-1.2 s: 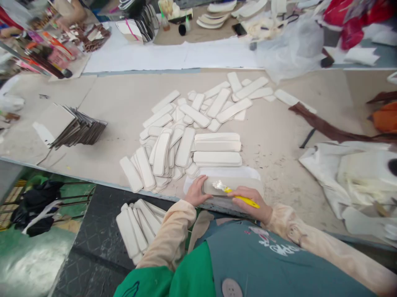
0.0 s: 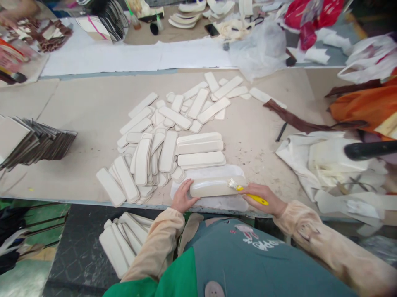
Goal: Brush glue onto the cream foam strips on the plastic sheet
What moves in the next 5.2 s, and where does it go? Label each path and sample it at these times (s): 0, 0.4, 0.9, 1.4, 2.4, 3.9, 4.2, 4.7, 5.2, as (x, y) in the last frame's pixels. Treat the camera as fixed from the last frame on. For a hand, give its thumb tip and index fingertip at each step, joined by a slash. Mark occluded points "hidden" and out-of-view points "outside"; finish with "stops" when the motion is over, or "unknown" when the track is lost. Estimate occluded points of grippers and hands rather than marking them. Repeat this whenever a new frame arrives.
yellow-handled glue brush: (249, 193) (236, 202) (219, 201) (261, 199) (253, 199) (270, 196) (290, 182) (284, 200) (260, 185)
cream foam strip: (201, 159) (201, 159) (201, 159) (201, 159) (201, 159) (205, 158) (221, 154) (241, 206) (224, 186)
left hand: (198, 198)/(194, 181) (198, 199)/(193, 181) (199, 199)/(193, 181) (198, 197)/(194, 181) (197, 200)/(192, 180) (189, 159)/(190, 159) (202, 164)/(203, 165) (218, 215)/(212, 210) (197, 186)/(193, 181)
right hand: (246, 199)/(239, 195) (234, 206)/(228, 204) (218, 206)/(213, 206) (260, 204)/(252, 201) (252, 203)/(246, 198) (263, 203)/(259, 193) (275, 189)/(280, 184) (270, 202)/(276, 204) (251, 188)/(253, 189)

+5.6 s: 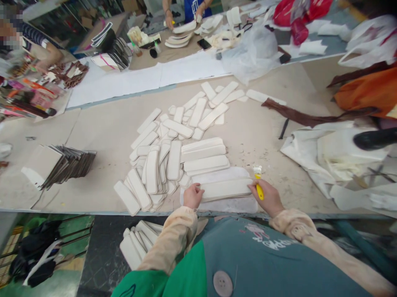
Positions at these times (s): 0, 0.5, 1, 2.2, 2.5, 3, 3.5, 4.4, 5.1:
yellow-handled glue brush: (259, 185) (259, 183) (261, 181) (267, 183) (274, 191) (282, 202) (284, 203) (265, 190) (247, 184)
beige rounded foam strip: hidden hidden hidden (237, 197) (245, 204) hidden hidden hidden hidden
cream foam strip: (226, 188) (225, 188) (226, 187) (234, 193) (239, 196) (250, 208) (243, 201) (225, 190) (209, 180)
left hand: (202, 190)/(200, 185) (202, 190)/(200, 186) (202, 190)/(200, 185) (214, 193)/(208, 190) (225, 189)/(219, 181) (228, 188)/(219, 175) (222, 182)/(213, 170) (210, 178)/(207, 171) (195, 166)/(194, 163)
right hand: (250, 187)/(253, 189) (253, 185)/(254, 187) (254, 185)/(255, 184) (258, 190)/(259, 185) (264, 203)/(270, 196) (271, 212)/(275, 206) (272, 214)/(277, 207) (255, 199)/(258, 194) (238, 193)/(242, 189)

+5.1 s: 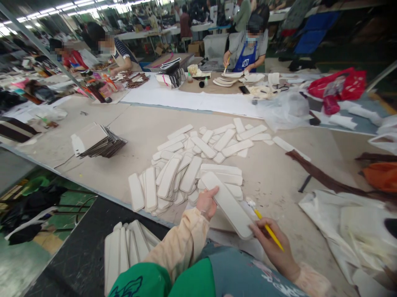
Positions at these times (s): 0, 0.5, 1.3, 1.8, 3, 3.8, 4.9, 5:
yellow-handled glue brush: (265, 224) (257, 218) (246, 199) (268, 216) (223, 221) (274, 238) (278, 243) (277, 244)
cream foam strip: (228, 205) (224, 202) (214, 179) (202, 143) stops
left hand: (220, 187)/(218, 184) (214, 182)/(213, 179) (212, 172)/(210, 167) (203, 140)/(199, 137) (210, 226)/(210, 207) stops
right hand: (253, 230)/(258, 227) (246, 222)/(250, 222) (237, 201)/(241, 201) (258, 220)/(259, 217) (220, 224)/(217, 222) (267, 238)/(264, 234) (272, 242)/(268, 238) (270, 243)/(266, 236)

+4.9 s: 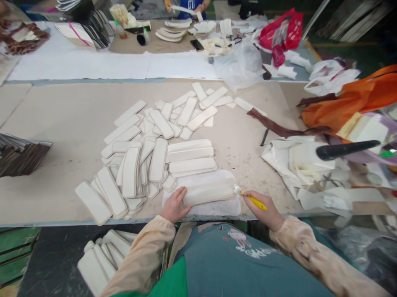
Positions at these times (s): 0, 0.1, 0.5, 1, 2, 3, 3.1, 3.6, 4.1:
yellow-handled glue brush: (251, 198) (250, 200) (213, 206) (244, 191) (251, 196) (263, 197) (262, 197) (268, 201) (274, 203)
left hand: (189, 205)/(188, 189) (189, 205)/(188, 188) (189, 205)/(188, 188) (189, 205)/(188, 188) (190, 209)/(187, 189) (184, 170)/(184, 170) (183, 169)/(184, 169) (182, 170)/(185, 165) (183, 171)/(184, 166)
right hand: (246, 200)/(242, 197) (245, 201)/(241, 196) (216, 210)/(212, 208) (239, 193)/(235, 191) (246, 197)/(242, 194) (256, 197)/(253, 192) (256, 196)/(253, 191) (261, 203)/(258, 196) (266, 207)/(263, 199)

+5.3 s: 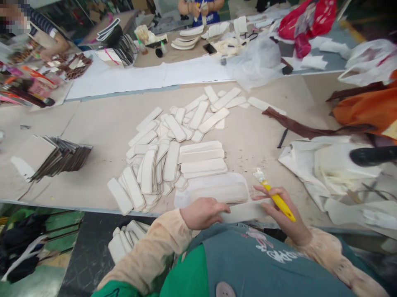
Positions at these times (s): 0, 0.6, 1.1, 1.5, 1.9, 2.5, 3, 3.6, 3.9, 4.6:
yellow-handled glue brush: (275, 195) (250, 185) (242, 182) (242, 182) (217, 200) (253, 187) (251, 186) (255, 190) (268, 192) (275, 186)
beige rounded foam strip: (221, 193) hidden hidden hidden hidden hidden hidden (226, 203) (226, 200) hidden
cream foam strip: (244, 211) (219, 197) (217, 194) (216, 193) (221, 192) (223, 195) (221, 196) (227, 201) (227, 198) (227, 195)
left hand: (223, 221)/(229, 212) (198, 202)/(196, 204) (195, 199)/(195, 202) (196, 198)/(195, 202) (197, 197)/(195, 202) (197, 199)/(194, 192) (196, 198)/(194, 193) (211, 201)/(207, 197) (196, 185)/(197, 181) (195, 194)/(195, 191)
right hand: (265, 204)/(272, 197) (242, 192)/(245, 189) (235, 188)/(237, 184) (236, 190)/(234, 187) (216, 212)/(213, 203) (247, 193)/(249, 189) (246, 193)/(246, 189) (248, 202)/(252, 193) (256, 209)/(266, 196) (262, 190)/(270, 187)

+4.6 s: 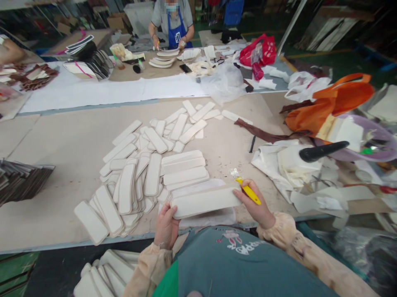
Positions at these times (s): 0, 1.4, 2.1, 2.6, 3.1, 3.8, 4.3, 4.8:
yellow-handled glue brush: (246, 187) (262, 192) (261, 191) (260, 191) (254, 180) (251, 178) (253, 176) (240, 168)
cream foam strip: (207, 202) (220, 209) (220, 208) (218, 209) (217, 204) (214, 202) (215, 199) (206, 188)
left hand: (176, 206)/(176, 203) (190, 215)/(186, 207) (192, 219)/(190, 210) (190, 224)/(189, 214) (196, 224)/(196, 214) (195, 220)/(194, 210) (194, 215)/(192, 208) (182, 201)/(181, 197)
right hand: (237, 192)/(243, 188) (252, 197)/(257, 194) (252, 195)/(257, 192) (246, 196)/(254, 191) (241, 184)/(250, 180) (241, 182)/(249, 179) (242, 180)/(250, 177) (230, 171)/(237, 169)

